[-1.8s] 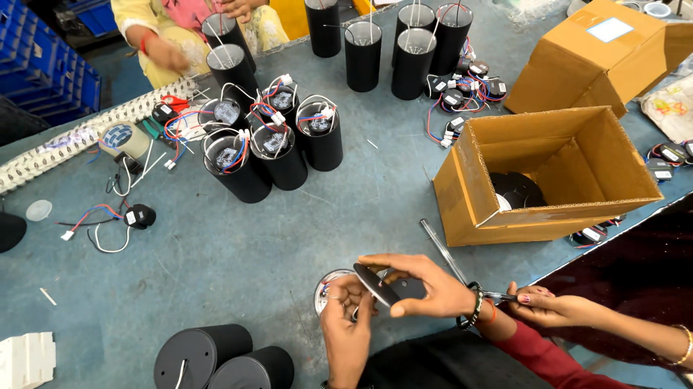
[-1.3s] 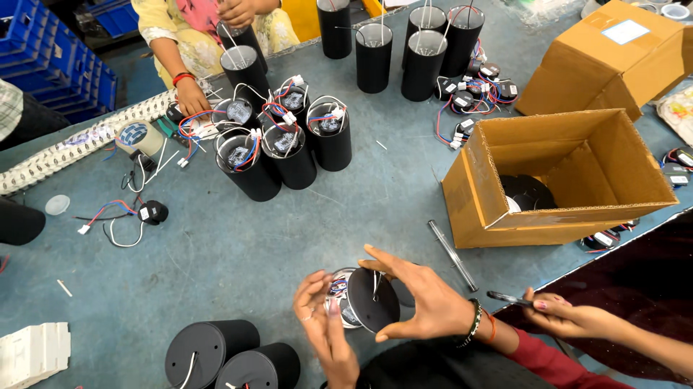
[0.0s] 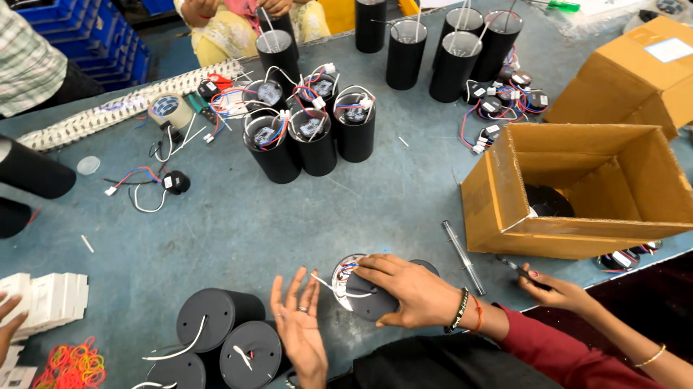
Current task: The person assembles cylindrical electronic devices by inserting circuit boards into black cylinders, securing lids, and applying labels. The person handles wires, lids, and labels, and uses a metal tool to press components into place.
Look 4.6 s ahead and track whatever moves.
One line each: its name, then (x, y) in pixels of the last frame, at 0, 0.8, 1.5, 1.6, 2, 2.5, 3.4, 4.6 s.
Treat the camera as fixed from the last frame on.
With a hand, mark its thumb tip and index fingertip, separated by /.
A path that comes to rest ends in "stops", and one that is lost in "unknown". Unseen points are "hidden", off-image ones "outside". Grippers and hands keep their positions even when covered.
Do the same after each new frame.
black round lid with holes: (371, 295) (364, 284) (395, 272) (395, 271) (395, 268) (397, 266) (401, 273) (398, 273)
open black cylinder with wiring: (354, 284) (348, 286) (364, 278) stops
left hand: (292, 305)/(286, 278) (380, 307)/(330, 261) (404, 301)/(371, 244) (406, 299)/(372, 243) (407, 298)/(372, 241) (410, 295)/(373, 242) stops
right hand: (383, 327)/(356, 268) (379, 315)/(348, 256) (402, 305)/(381, 243) (402, 305)/(382, 242) (400, 299)/(384, 239) (394, 293)/(396, 236) (412, 300)/(386, 243) (418, 298)/(379, 247)

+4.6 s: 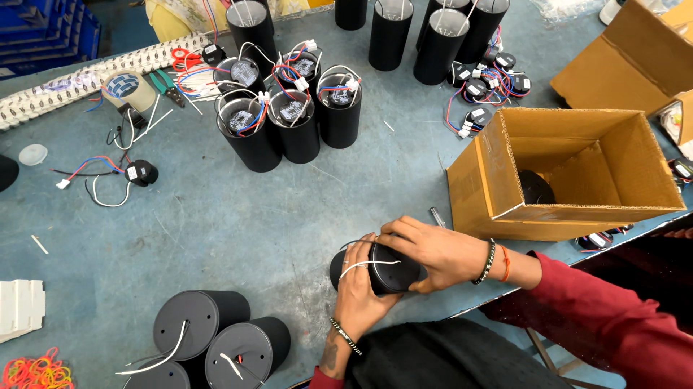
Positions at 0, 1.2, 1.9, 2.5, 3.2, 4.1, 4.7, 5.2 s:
black round lid with holes: (395, 265) (360, 277) stops
open black cylinder with wiring: (361, 270) (342, 274) (346, 268) stops
black pen: (509, 253) (509, 253) (509, 253) (416, 225) (310, 301) (394, 272) (429, 286) (337, 329)
capped black cylinder with white wire: (247, 351) (247, 351) (247, 351) (247, 351) (247, 351) (247, 351) (246, 349) (292, 336)
left hand: (403, 288)/(371, 236) (364, 300)/(321, 250) (357, 344)/(337, 315) (400, 334)/(401, 314) (335, 284)/(351, 270) (318, 336)/(309, 323) (284, 359)/(207, 346) (332, 344)/(278, 313)
right hand: (417, 290)/(376, 240) (417, 253)/(422, 237) (428, 248)/(425, 237) (413, 236)/(412, 227) (394, 310)/(398, 286) (406, 257)/(400, 254) (417, 285)/(416, 278) (321, 340)/(316, 337)

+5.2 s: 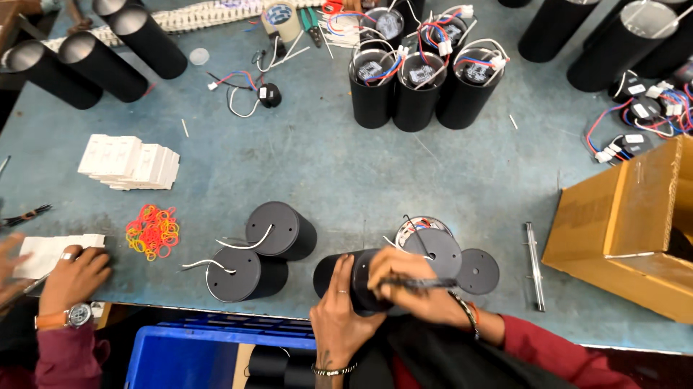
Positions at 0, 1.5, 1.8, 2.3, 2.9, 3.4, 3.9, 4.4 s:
left hand: (384, 304)/(349, 255) (385, 318)/(362, 260) (387, 317)/(362, 260) stops

